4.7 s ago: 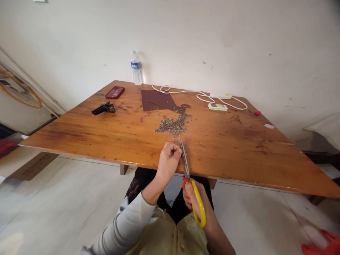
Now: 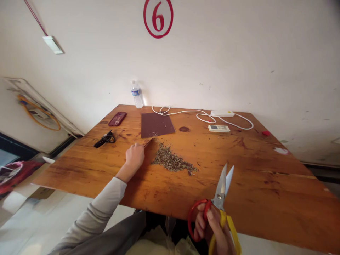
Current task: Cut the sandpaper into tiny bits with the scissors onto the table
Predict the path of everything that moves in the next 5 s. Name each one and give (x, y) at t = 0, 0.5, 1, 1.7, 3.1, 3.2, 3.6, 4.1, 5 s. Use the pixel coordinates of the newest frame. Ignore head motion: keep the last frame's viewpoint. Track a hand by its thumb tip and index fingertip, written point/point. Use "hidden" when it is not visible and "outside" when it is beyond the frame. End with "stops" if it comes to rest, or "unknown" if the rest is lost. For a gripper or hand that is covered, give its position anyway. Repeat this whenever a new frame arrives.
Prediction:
scissors with red and yellow handles: (218, 206) (218, 209) (213, 210) (218, 214) (211, 211) (210, 210) (209, 209) (205, 208) (200, 213)
long maroon sandpaper strip: (142, 148) (160, 154) (157, 158) (181, 158) (158, 148) (158, 151) (157, 164) (164, 155) (164, 157)
pile of tiny sandpaper bits: (172, 159) (172, 159) (172, 159) (171, 165) (179, 163) stops
left hand: (139, 150)/(142, 152) (165, 153)/(168, 155) (159, 156)/(164, 157) (187, 164)/(188, 166) (160, 151)/(164, 152) (159, 151)/(164, 152) (166, 162)/(171, 163) (165, 153)/(173, 148) (182, 174)/(187, 175)
right hand: (208, 208)/(199, 210) (208, 210)/(199, 214) (203, 212)/(194, 215) (207, 212)/(198, 215) (200, 212)/(192, 216) (199, 213)/(192, 216) (198, 211)/(191, 215) (197, 209)/(189, 214) (195, 217)/(188, 229)

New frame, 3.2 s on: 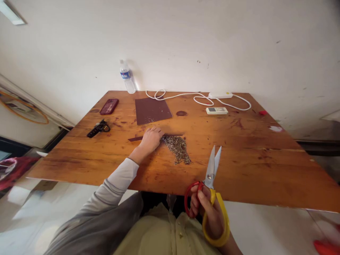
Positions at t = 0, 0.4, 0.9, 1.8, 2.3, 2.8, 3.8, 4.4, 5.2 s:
scissors with red and yellow handles: (208, 186) (208, 185) (204, 185) (199, 189) (197, 185) (189, 188) (188, 187) (189, 188) (188, 190)
long maroon sandpaper strip: (155, 137) (155, 150) (162, 140) stops
small sandpaper sliver: hidden hidden hidden hidden (179, 153) (176, 150) (177, 156) (176, 159) (173, 157)
left hand: (157, 137)/(162, 138) (165, 147)/(169, 148) (163, 139)/(171, 134) (181, 157)/(185, 158) (176, 153)/(180, 156) (174, 149)/(171, 151) (174, 156)/(171, 159) stops
right hand: (199, 189)/(191, 192) (198, 188)/(190, 191) (197, 186)/(189, 191) (194, 193)/(188, 204) (196, 185)/(186, 196) (188, 193)/(181, 206) (195, 190)/(182, 200) (194, 192)/(182, 201) (194, 198)/(179, 201)

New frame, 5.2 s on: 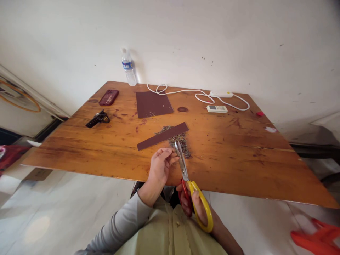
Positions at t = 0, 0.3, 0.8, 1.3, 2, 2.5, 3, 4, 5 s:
left hand: (175, 149)/(170, 153) (178, 150)/(172, 154) (176, 147)/(171, 153) (176, 148)/(171, 153) (169, 146)/(175, 147) (172, 142)/(175, 144) (177, 142)/(172, 142) (179, 147)/(173, 149) (179, 146)/(172, 151)
right hand: (193, 189)/(177, 192) (192, 190)/(177, 191) (191, 192)/(179, 193) (191, 189)/(180, 194) (195, 184)/(183, 186) (195, 182)/(181, 185) (188, 189)/(178, 189) stops

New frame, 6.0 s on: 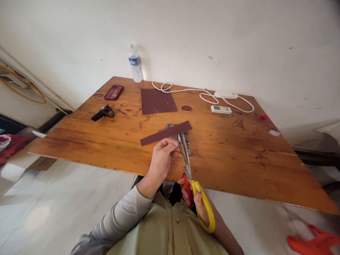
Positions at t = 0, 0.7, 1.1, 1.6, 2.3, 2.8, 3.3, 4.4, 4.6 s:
left hand: (183, 141)/(175, 147) (183, 144)/(178, 148) (181, 145)/(178, 149) stops
right hand: (196, 190)/(178, 186) (194, 187)/(182, 188) (192, 187)/(179, 186) (194, 189)/(182, 189) (192, 189)/(183, 189) (192, 191)/(179, 188) (191, 188)/(182, 190) (189, 188)/(184, 190) (188, 187)/(184, 190)

